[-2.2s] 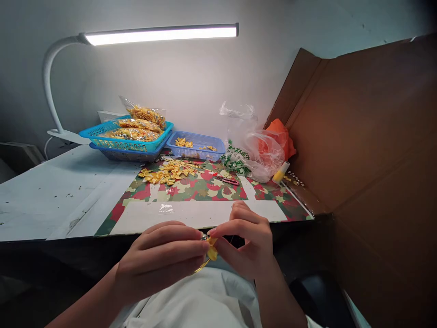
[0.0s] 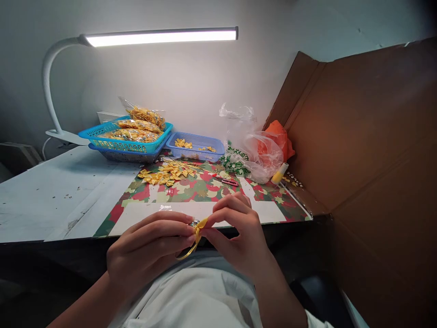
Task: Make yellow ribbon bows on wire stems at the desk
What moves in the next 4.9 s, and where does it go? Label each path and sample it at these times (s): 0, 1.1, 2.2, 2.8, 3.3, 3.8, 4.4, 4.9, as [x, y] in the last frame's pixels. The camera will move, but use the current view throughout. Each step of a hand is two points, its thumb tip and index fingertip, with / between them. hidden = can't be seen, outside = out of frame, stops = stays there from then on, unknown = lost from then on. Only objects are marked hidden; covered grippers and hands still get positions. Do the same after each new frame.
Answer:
yellow ribbon bow on wire stem: [199, 230] [201, 236] [198, 239] [199, 240] [187, 216] [189, 213] [190, 209] [190, 206]
left hand: [188, 238]/[194, 244] [188, 244]/[192, 256] [188, 246]/[192, 260] [188, 250]/[185, 261] [184, 218]/[172, 222] [183, 213]/[172, 219] [184, 211]/[175, 210] [186, 209]/[181, 204]
right hand: [199, 228]/[202, 230] [204, 227]/[210, 237] [201, 234]/[201, 239] [200, 231]/[205, 239] [202, 220]/[203, 230] [198, 213]/[195, 214] [196, 217]/[198, 210] [189, 224]/[197, 209]

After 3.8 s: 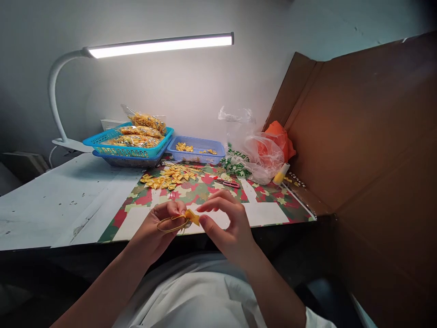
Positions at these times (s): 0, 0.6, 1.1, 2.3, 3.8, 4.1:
yellow ribbon bow on wire stem: [190, 217] [191, 213] [191, 210] [195, 208] [196, 202] [194, 202]
left hand: [184, 217]/[174, 223] [185, 215]/[177, 214] [188, 213]/[182, 208] [192, 211]/[184, 212] [194, 206]/[187, 202] [191, 205]/[185, 203]
right hand: [199, 217]/[196, 218] [197, 220]/[199, 213] [190, 228]/[198, 212] [202, 206]/[203, 211] [204, 199]/[205, 198] [195, 214]/[203, 208]

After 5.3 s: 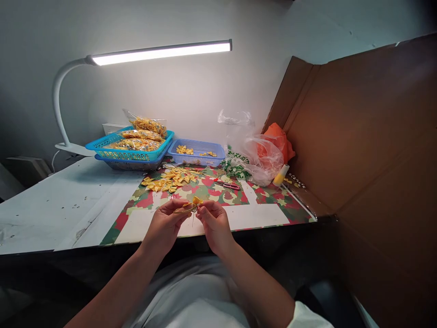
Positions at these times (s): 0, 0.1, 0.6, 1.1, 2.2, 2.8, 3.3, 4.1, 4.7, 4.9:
yellow ribbon bow on wire stem: [195, 203] [195, 203] [197, 205] [198, 204] [197, 198] [196, 200] [205, 210] [207, 214] stops
left hand: [192, 208]/[185, 204] [193, 209]/[186, 205] [196, 211]/[188, 211] [195, 208]/[188, 204] [195, 200]/[190, 198] [196, 202]/[191, 200] [205, 211]/[200, 207] [208, 215]/[203, 212] stops
right hand: [200, 209]/[201, 207] [201, 207]/[202, 208] [196, 212]/[200, 217] [195, 222]/[196, 224] [198, 218]/[195, 227] [219, 221]/[212, 227] [226, 203]/[225, 206] [222, 202]/[220, 203] [218, 218]/[219, 231] [220, 219]/[220, 232]

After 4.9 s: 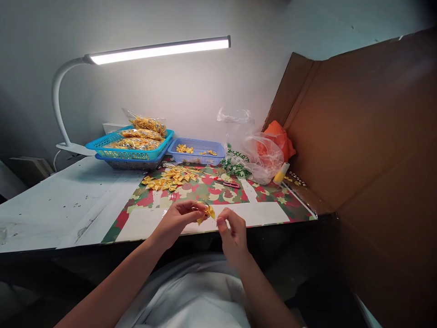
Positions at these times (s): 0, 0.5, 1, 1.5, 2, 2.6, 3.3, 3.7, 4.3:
yellow ribbon bow on wire stem: [208, 212] [205, 203] [203, 198] stops
left hand: [206, 213]/[205, 210] [206, 207]/[206, 208] [202, 201]/[200, 203] [202, 201]/[199, 202] [202, 198]/[200, 200] [199, 200]/[199, 200] [196, 201]/[196, 202] [200, 199]/[198, 200] [201, 199]/[198, 198]
right hand: [220, 217]/[220, 230] [215, 187]/[216, 196] [208, 179]/[209, 187] [209, 178]/[210, 186] [212, 183]/[210, 190] [214, 188]/[211, 190] [207, 200]/[206, 204] stops

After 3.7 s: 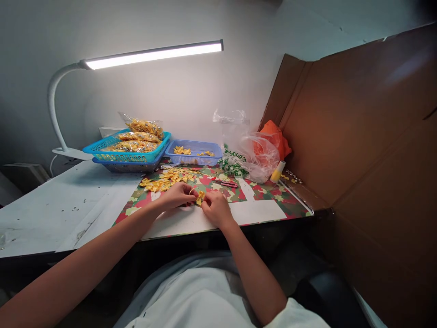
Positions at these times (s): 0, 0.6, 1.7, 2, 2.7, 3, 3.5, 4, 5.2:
left hand: [198, 200]/[196, 200] [199, 199]/[196, 198] [199, 196]/[197, 194] [199, 196]/[196, 193] [202, 197]/[197, 198] [202, 194]/[200, 194] [203, 191]/[199, 195] [204, 191]/[200, 194] [205, 194]/[201, 197]

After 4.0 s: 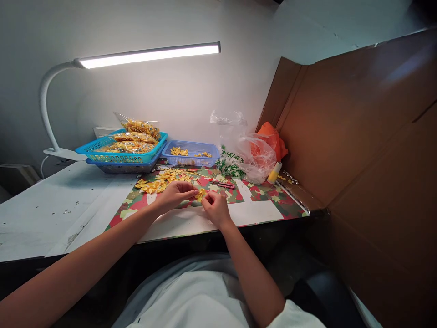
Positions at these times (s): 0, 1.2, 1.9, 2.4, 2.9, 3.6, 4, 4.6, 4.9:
right hand: [204, 200]/[206, 206] [204, 198]/[206, 204] [202, 198]/[199, 200] stops

